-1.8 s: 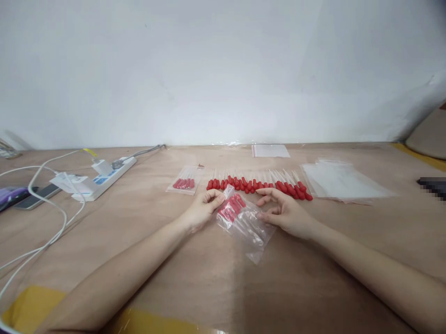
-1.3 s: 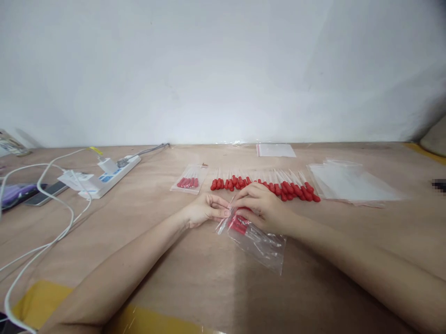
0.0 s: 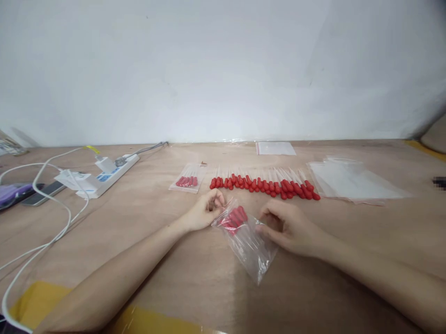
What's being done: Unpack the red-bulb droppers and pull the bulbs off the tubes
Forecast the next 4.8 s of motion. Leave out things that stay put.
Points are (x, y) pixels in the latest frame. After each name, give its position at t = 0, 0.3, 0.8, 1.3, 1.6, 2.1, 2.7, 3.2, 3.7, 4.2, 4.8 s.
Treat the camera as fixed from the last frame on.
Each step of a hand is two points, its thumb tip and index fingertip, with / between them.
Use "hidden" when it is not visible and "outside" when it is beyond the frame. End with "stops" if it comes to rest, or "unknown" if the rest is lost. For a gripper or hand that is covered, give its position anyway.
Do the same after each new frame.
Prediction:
clear zip bag: (245, 239) (245, 239) (245, 242) (246, 245) (247, 248) (246, 235) (247, 238) (248, 238) (251, 238) (251, 234) (247, 230)
bunch of red-bulb droppers: (248, 229) (247, 227) (245, 230) (244, 233) (245, 237) (240, 223) (185, 157) (212, 176) stops
bunch of red-bulb droppers: (237, 236) (237, 236) (237, 241) (237, 243) (238, 244) (238, 236) (241, 238) (241, 238) (241, 238) (245, 236) (212, 197)
left hand: (226, 211)/(225, 207) (229, 211)/(236, 206) (238, 217)/(236, 214) (240, 222)/(237, 212) (242, 218)/(235, 216) (239, 209)/(236, 205) (180, 159)/(177, 153) (208, 182)/(213, 176) (226, 231)/(235, 225) (232, 237)/(232, 232) (197, 193)/(203, 191)
right hand: (259, 228)/(264, 224) (265, 249)/(259, 233) (266, 246)/(252, 232) (267, 246)/(251, 232) (266, 248)/(251, 233) (270, 243)/(256, 228) (276, 242)/(262, 230) (275, 241)/(262, 230) (273, 247)/(260, 227) (267, 254)/(254, 240) (269, 253)/(256, 233)

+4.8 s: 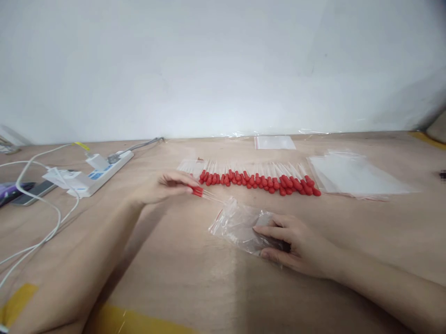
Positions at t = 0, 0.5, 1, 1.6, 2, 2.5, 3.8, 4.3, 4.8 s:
clear zip bag: (244, 228) (246, 227) (246, 229) (253, 233) (252, 232) (256, 237) hidden hidden hidden
clear zip bag: (187, 167) (187, 167) (187, 167) (187, 167) (187, 167) (187, 167) (251, 240) (253, 232) (258, 240)
bunch of red-bulb droppers: (207, 195) (215, 167) hidden hidden hidden hidden hidden hidden hidden
bunch of red-bulb droppers: hidden hidden hidden hidden hidden hidden (246, 242) (250, 231) (250, 234)
left hand: (190, 191)/(197, 188) (215, 165)/(218, 164) (236, 209)/(250, 198) (226, 204)/(233, 198) (226, 202)/(222, 205) (222, 191)/(219, 192) (245, 223)/(239, 199) (231, 216)/(230, 207) (232, 218)/(232, 210)
right hand: (266, 253)/(253, 231) (268, 253)/(255, 230) (270, 257)/(254, 228) (278, 263)/(261, 228) (278, 263)/(261, 229) (267, 219)/(270, 223) (268, 230)/(263, 198) (263, 221)/(256, 206) (230, 214)/(222, 212)

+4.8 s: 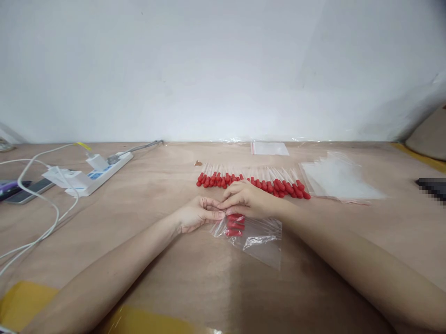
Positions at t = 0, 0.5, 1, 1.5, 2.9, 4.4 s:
clear zip bag: (251, 238) (246, 241) (248, 234) (245, 232) (248, 228) (246, 224)
bunch of red-bulb droppers: (247, 221) (243, 228) (244, 225) (244, 217) (242, 219) (222, 217)
bunch of red-bulb droppers: (245, 233) (239, 237) (239, 232) (239, 231) (242, 230) (240, 224)
left hand: (227, 217)/(228, 210) (225, 213)/(225, 209) (228, 209)/(226, 208) (223, 214)/(228, 218) (230, 220)/(238, 220) (213, 227)/(223, 219)
right hand: (226, 214)/(218, 213) (225, 208)/(227, 213) (228, 208)/(226, 208) (265, 234)/(260, 222) (265, 226)/(255, 217) (266, 225)/(255, 218)

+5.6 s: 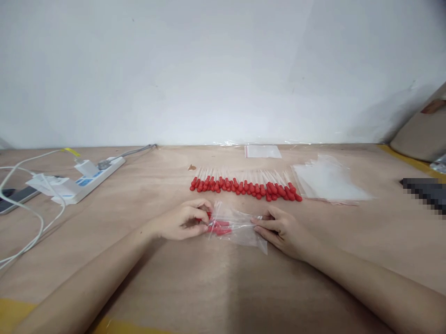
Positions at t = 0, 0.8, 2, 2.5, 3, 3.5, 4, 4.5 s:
bunch of red-bulb droppers: (216, 219) (216, 215) (201, 178) (201, 179) hidden hidden hidden hidden
bunch of red-bulb droppers: (233, 230) (233, 230) (233, 230) (233, 230) (230, 227) (221, 222) (161, 165) (237, 180)
left hand: (208, 229)/(207, 231) (211, 218)/(215, 211) (208, 183)/(205, 179) (202, 194)/(204, 193) (218, 237)/(231, 220) (211, 222)/(220, 222) (154, 169)/(154, 157) (237, 177)/(241, 176)

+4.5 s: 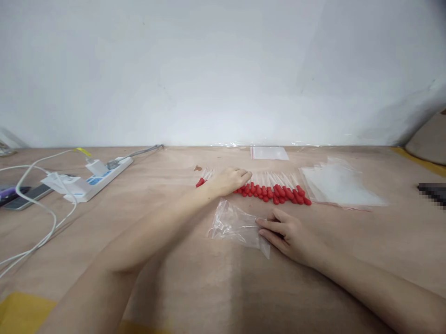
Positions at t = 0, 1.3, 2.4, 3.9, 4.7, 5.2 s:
clear zip bag: (240, 227) (248, 233) (336, 177) (341, 178) stops
red rubber bulb: hidden hidden (199, 185) (238, 218) (238, 221) (235, 220)
clear dropper tube: hidden hidden (207, 173) (254, 220) stops
left hand: (243, 179)/(248, 177) (227, 233)/(233, 217) (202, 179)/(197, 179) (238, 216)/(237, 222) (237, 219)/(233, 228) (246, 224)/(250, 220)
right hand: (264, 231)/(255, 224) (262, 231)/(268, 218) (308, 175)/(317, 164) (256, 219)/(255, 222) (257, 223)/(254, 222) (252, 220)/(250, 221)

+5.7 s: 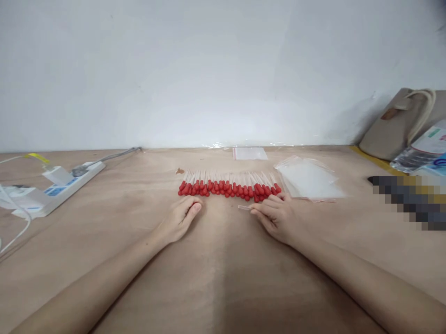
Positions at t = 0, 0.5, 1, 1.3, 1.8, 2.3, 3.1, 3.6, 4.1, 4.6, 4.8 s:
red rubber bulb: (186, 207) (163, 194) (164, 199) (164, 199) hidden hidden (169, 197) stops
clear dropper tube: (246, 209) (228, 208) (213, 210) (213, 210) (212, 215) stops
red rubber bulb: hidden hidden hidden (182, 189) (182, 192) (195, 196) hidden hidden (152, 191) (162, 197) (162, 200)
clear dropper tube: hidden hidden hidden (187, 178) (188, 179) (214, 189) (227, 220) (247, 208) (225, 208) (218, 214) (217, 214)
left hand: (194, 206)/(198, 209) (170, 194)/(167, 191) (175, 197)/(175, 196) (172, 196)/(171, 196) (189, 193)/(182, 192) (188, 199)/(189, 196) (220, 220)/(221, 221) (188, 209)/(192, 212) (160, 188)/(158, 185) (173, 196)/(170, 194) (173, 198)/(170, 194)
right hand: (260, 210)/(255, 210) (234, 214)/(230, 216) (206, 226)/(211, 219) (205, 232)/(209, 218) (224, 216)/(226, 211) (244, 211)/(243, 191) (230, 221)/(229, 222) (256, 209)/(252, 211) (230, 210)/(229, 215) (209, 234)/(212, 214) (209, 233)/(211, 213)

